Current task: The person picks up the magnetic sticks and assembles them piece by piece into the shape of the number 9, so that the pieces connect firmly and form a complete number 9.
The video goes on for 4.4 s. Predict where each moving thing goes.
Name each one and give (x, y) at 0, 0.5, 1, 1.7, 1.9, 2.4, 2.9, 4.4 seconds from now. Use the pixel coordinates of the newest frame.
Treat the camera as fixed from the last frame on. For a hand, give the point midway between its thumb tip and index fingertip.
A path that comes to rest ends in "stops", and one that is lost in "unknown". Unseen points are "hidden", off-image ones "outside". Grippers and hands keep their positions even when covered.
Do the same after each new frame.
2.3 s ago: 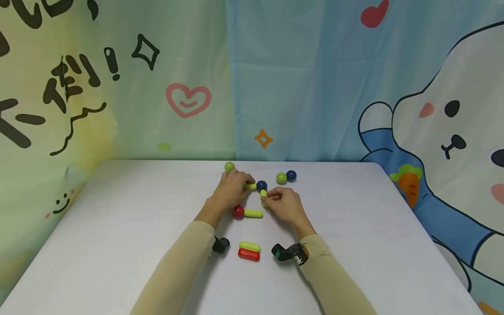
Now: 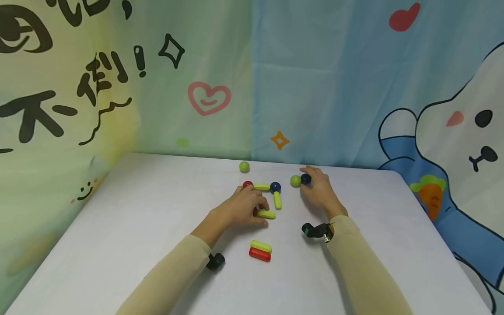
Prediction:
blue magnetic ball: (306, 179) (307, 182) (308, 189) (302, 200) (299, 203) (293, 207) (284, 211) (280, 215)
right hand: (308, 176) (309, 179) (311, 187) (304, 198) (302, 200) (298, 205) (289, 210) (286, 194)

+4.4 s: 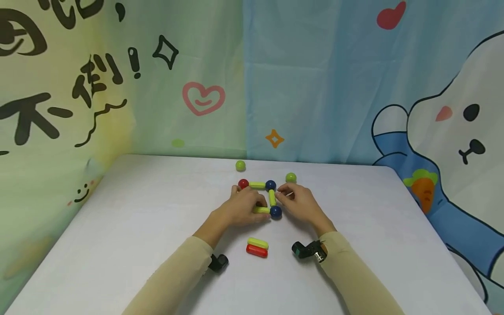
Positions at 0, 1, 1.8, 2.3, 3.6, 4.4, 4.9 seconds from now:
left hand: (273, 212) (275, 213) (274, 212) (267, 203) (254, 198) stops
right hand: (282, 191) (277, 192) (277, 193) (276, 192) (267, 219) (264, 236) (264, 241)

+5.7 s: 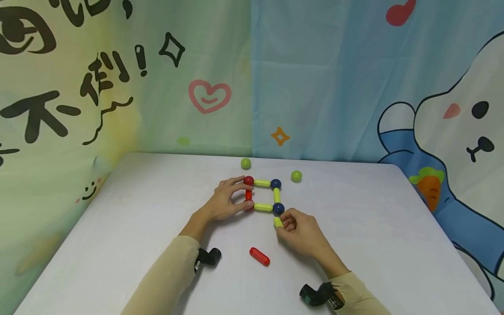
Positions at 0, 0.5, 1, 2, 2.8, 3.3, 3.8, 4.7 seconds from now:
green magnetic ball: (296, 176) (296, 176) (296, 176) (296, 176) (297, 176) (297, 176) (297, 177) (299, 188)
right hand: (284, 223) (287, 220) (287, 220) (294, 197) (300, 174) (301, 172) (298, 175) (302, 187)

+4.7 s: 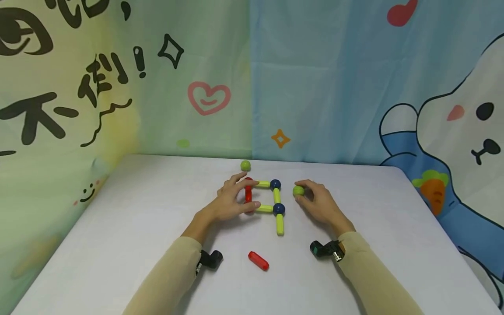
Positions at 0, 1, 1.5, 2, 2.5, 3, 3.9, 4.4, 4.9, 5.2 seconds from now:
green magnetic ball: (298, 191) (301, 211) (300, 219) (297, 231) (289, 240) (286, 240) stops
left hand: (264, 194) (284, 217) (286, 220) (287, 220) (288, 220) (288, 220) (288, 220) (278, 190) (260, 165) (255, 168)
right hand: (302, 189) (303, 208) (302, 218) (301, 229) (295, 239) (292, 238) (289, 237) stops

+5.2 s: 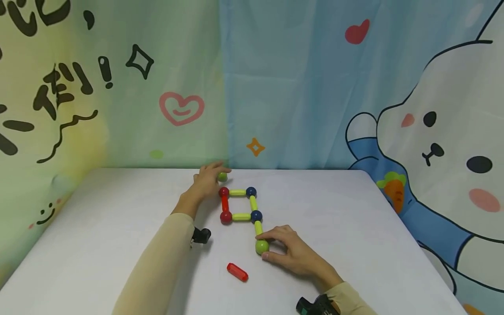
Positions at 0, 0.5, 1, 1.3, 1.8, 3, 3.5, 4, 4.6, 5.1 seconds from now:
green magnetic ball: (222, 177) (219, 178) (213, 177) (210, 179) (206, 201) (208, 235) hidden hidden hidden hidden
red magnetic stick: (237, 272) (237, 272) (237, 272) (237, 272) (237, 272) (237, 272) (237, 272) (237, 271) (240, 259) (243, 250)
left hand: (231, 176) (228, 179) (224, 178) (221, 180) (217, 200) (222, 234) (238, 254) (244, 266) (247, 258) (250, 249)

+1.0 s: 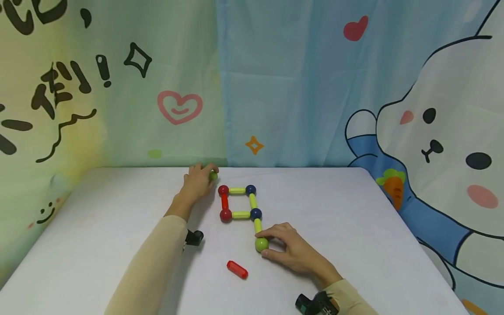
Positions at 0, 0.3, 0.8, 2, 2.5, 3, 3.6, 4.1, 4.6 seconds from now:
green magnetic ball: (213, 176) (209, 178) (205, 199) (208, 233) hidden hidden hidden hidden hidden
red magnetic stick: (237, 270) (237, 270) (237, 270) (237, 270) (237, 270) (237, 268) (239, 257) (243, 248) (244, 245)
left hand: (223, 176) (220, 178) (216, 198) (221, 232) (237, 252) (243, 264) (246, 256) (249, 246) (250, 244)

